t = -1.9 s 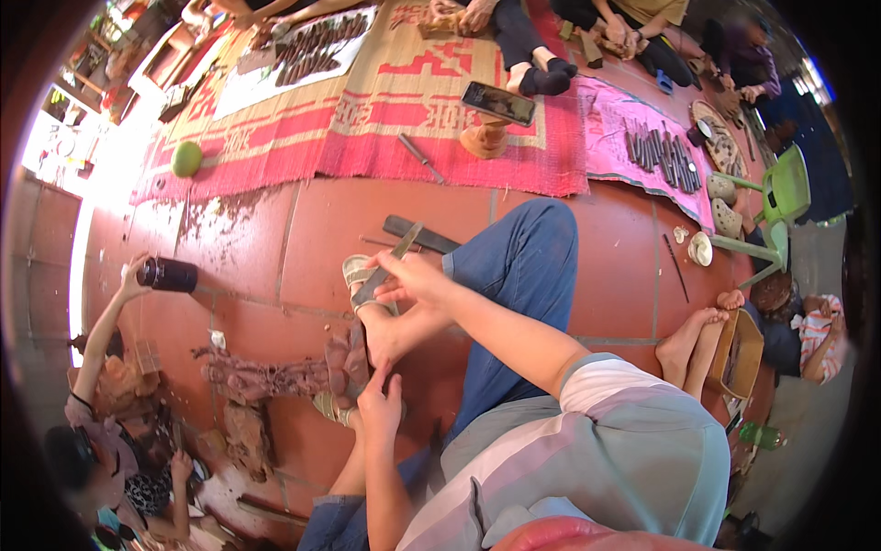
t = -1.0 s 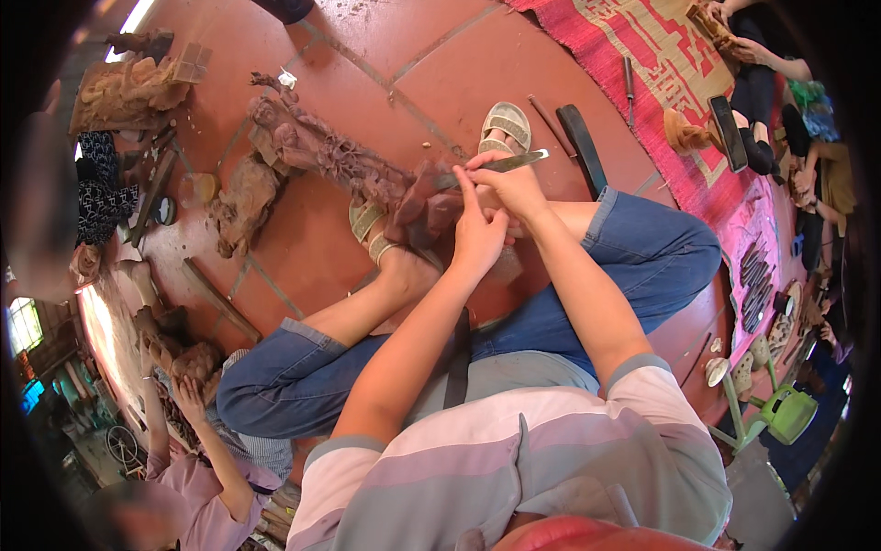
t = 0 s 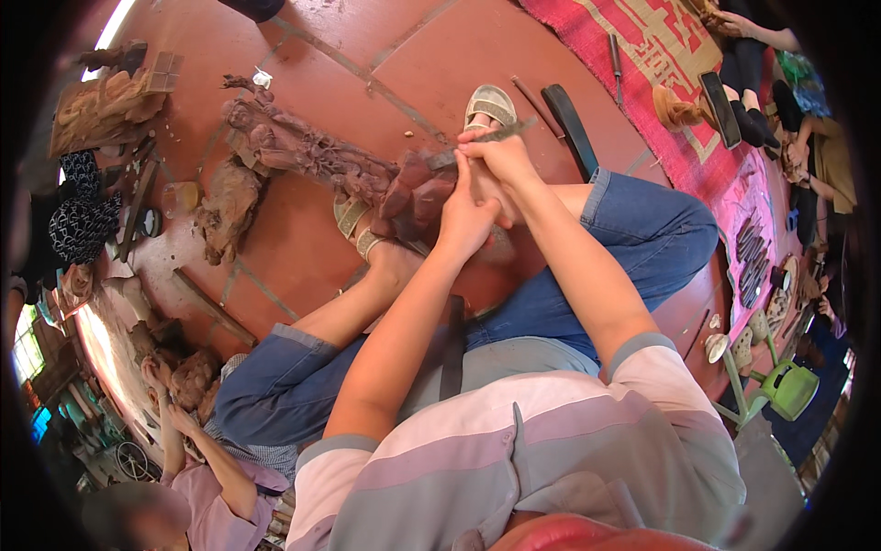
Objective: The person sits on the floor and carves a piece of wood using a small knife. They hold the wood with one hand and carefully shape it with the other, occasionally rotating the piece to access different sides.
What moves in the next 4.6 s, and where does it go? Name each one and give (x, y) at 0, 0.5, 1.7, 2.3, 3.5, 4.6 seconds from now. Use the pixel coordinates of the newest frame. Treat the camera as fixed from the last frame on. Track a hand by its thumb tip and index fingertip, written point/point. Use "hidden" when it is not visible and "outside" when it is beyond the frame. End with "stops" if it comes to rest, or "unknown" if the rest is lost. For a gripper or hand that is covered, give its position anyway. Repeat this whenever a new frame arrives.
flat metal carving knife: (479, 143) (465, 140) (465, 143) (470, 141) (449, 145) (370, 120)
left hand: (491, 200)/(444, 155) (486, 198)/(438, 149) (467, 200)/(433, 149) (467, 192)/(433, 150) (468, 195)/(422, 149) (375, 139)/(377, 128)
right hand: (457, 147)/(457, 138) (452, 143)/(452, 135) (441, 146)/(446, 142) (439, 149)/(438, 147) (433, 150)/(432, 149) (706, 125)/(740, 128)

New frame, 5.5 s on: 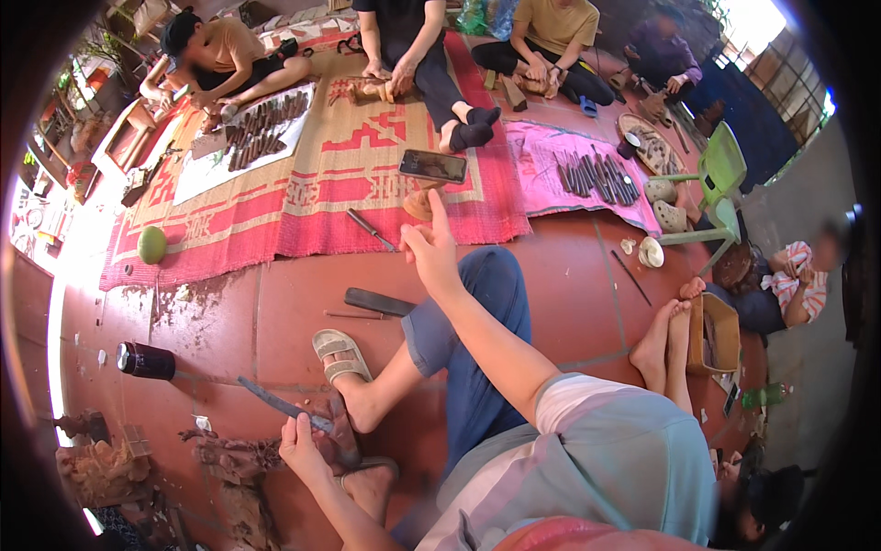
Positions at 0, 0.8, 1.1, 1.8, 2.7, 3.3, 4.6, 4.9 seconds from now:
flat metal carving knife: (284, 405) (321, 399) (334, 397) (342, 386) (336, 386) hidden (344, 374) (350, 373)
left hand: (300, 416)/(297, 408) (323, 414)/(317, 408) (333, 414)/(327, 407) (366, 409)/(317, 402) (370, 404)/(324, 393) (370, 410)/(333, 393) (373, 398)/(328, 384) (378, 398)/(336, 379)
right hand: (405, 228)/(431, 192) (342, 317)/(331, 296) (321, 403)/(325, 407) (334, 394)/(334, 389) (331, 389)/(330, 385) (333, 379)/(334, 380) (341, 371)/(339, 368) (348, 371)/(345, 367)

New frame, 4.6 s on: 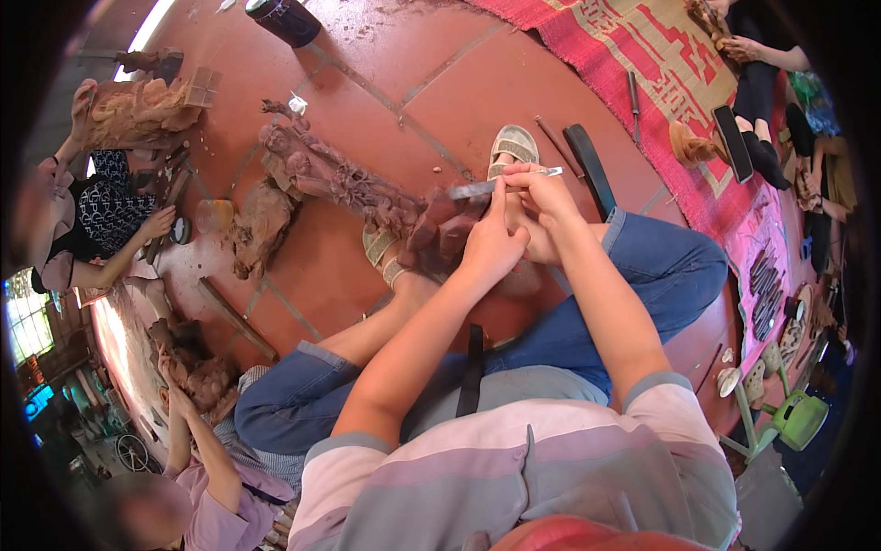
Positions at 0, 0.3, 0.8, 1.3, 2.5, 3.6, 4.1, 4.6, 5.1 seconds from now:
flat metal carving knife: (504, 182) (509, 186) (519, 196) hidden hidden (515, 158) (502, 158) (532, 154) (519, 203)
left hand: (515, 231)/(485, 177) (518, 236)/(497, 180) (523, 247)/(506, 206) (502, 231)/(513, 228) (475, 202)/(492, 204) unknown
right hand: (505, 177)/(505, 172) (511, 184)/(509, 177) (520, 193)/(522, 187) (490, 186)/(499, 198) (477, 176)/(491, 185) (544, 155)/(538, 156) (532, 152)/(528, 151) (563, 151)/(555, 148) (496, 197)/(505, 198)

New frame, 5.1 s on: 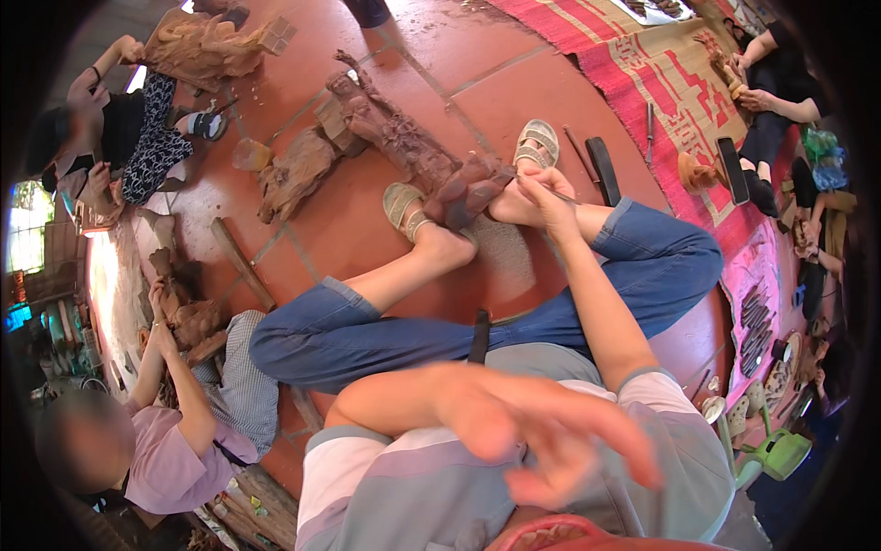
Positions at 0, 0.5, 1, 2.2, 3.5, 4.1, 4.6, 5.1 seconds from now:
flat metal carving knife: (542, 187) (522, 163) (513, 168) (523, 192) (532, 203) (518, 198) (565, 178) (564, 185)
left hand: (484, 437)/(625, 486) (375, 232)/(375, 225) (447, 274)/(416, 239) (440, 233)/(436, 199) (456, 246)/(460, 230) (454, 241)/(457, 227) (257, 165)/(225, 191) (266, 150)/(239, 176)
right hand: (524, 178)/(531, 181) (497, 163)/(503, 164) (504, 171)/(509, 171) (493, 182)/(493, 181) (503, 194)/(506, 195) (487, 198)/(490, 202) (571, 174)/(571, 173) (567, 180)/(571, 181)

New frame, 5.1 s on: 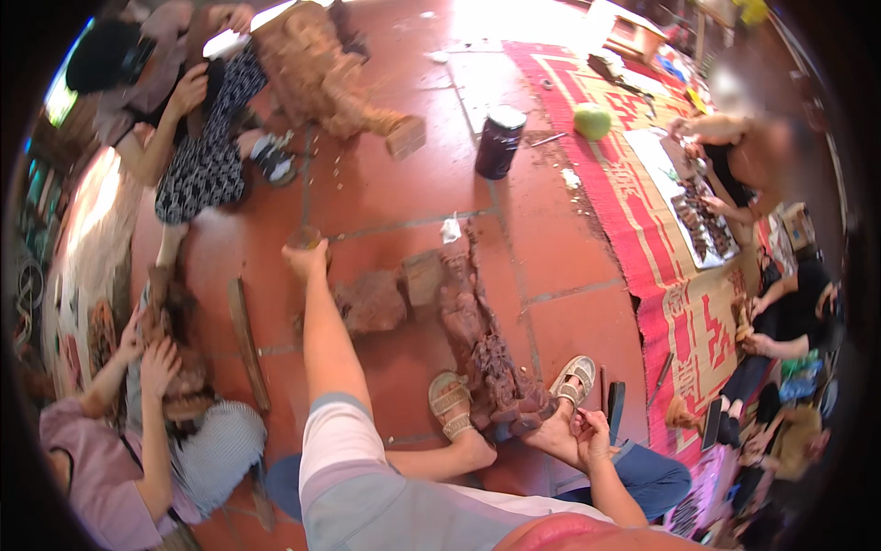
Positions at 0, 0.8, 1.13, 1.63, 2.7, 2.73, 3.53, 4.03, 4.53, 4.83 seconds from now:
flat metal carving knife: (584, 417) (658, 376) (646, 345) (649, 350) (656, 354) (655, 350) (649, 371) (660, 344) (551, 373) (474, 386)
reddish carved wooden statue: (482, 340) (482, 340) (482, 340) (482, 340) (482, 340) (482, 340) (479, 316) (506, 340) (450, 358) (455, 356)
clear plastic cup of amber drink: (304, 245) (454, 159) (644, 183) (692, 170) hidden hidden hidden hidden hidden hidden
left hand: (324, 239)/(283, 246) (458, 165)/(426, 111) (665, 183)/(632, 127) (710, 182)/(683, 129) (603, 193)/(590, 150) (572, 196)/(552, 157) (469, 272)/(432, 240) (496, 280)/(461, 250) (429, 317)/(379, 309) (332, 287)/(307, 289)
right hand: (588, 414)/(591, 416) (670, 365)/(655, 365) (644, 345)/(634, 350) (646, 349)/(636, 355) (650, 351)/(641, 355) (650, 351)/(641, 355) (649, 362)/(640, 361) (661, 339)/(649, 334) (506, 384)/(510, 367) (466, 402)/(480, 386)

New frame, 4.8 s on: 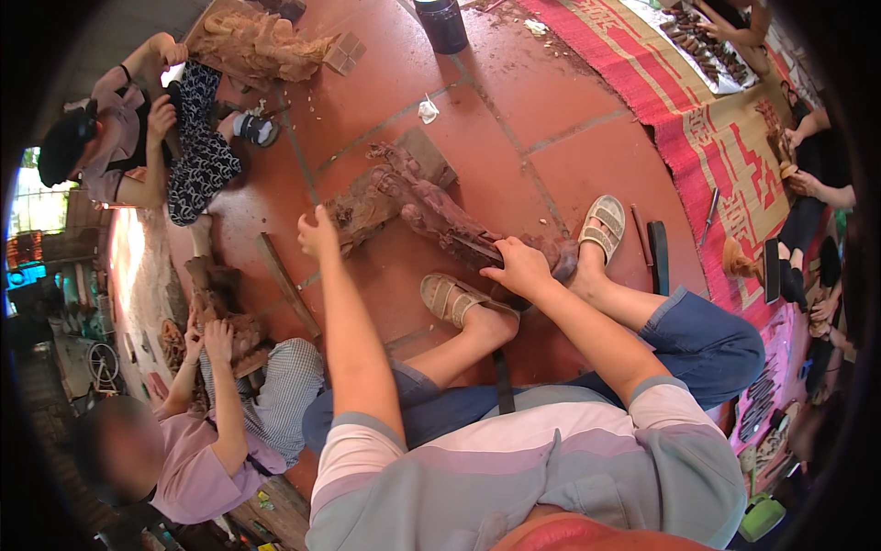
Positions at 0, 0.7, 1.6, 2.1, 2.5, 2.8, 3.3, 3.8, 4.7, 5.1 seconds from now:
flat metal carving knife: (490, 252) (520, 221) (804, 198) (721, 338) (672, 319) (604, 249) (608, 255) (600, 248) (582, 264) (595, 263)
reddish carved wooden statue: (457, 225) (484, 206) (490, 202) (490, 202) (490, 202) (490, 202) (484, 206) (491, 206) (473, 224) (474, 219)
rough brown wood log: (374, 197) (421, 169) stops
left hand: (331, 205)/(316, 217) (384, 214)/(356, 203) (483, 308)/(438, 291) (508, 328)/(462, 306) (517, 324)/(474, 305) (492, 291)/(460, 266) (497, 246)/(480, 231) (503, 237)/(473, 231) (467, 269)/(446, 254) (472, 230)/(459, 229)
right hand: (485, 271)/(498, 251) (511, 230)/(519, 243) (809, 188)/(769, 160) (714, 346)/(683, 329) (631, 341)/(630, 332) (576, 256)/(569, 256) (599, 242)/(577, 244) (591, 235)/(567, 235) (573, 256)/(549, 261) (585, 256)/(571, 258)

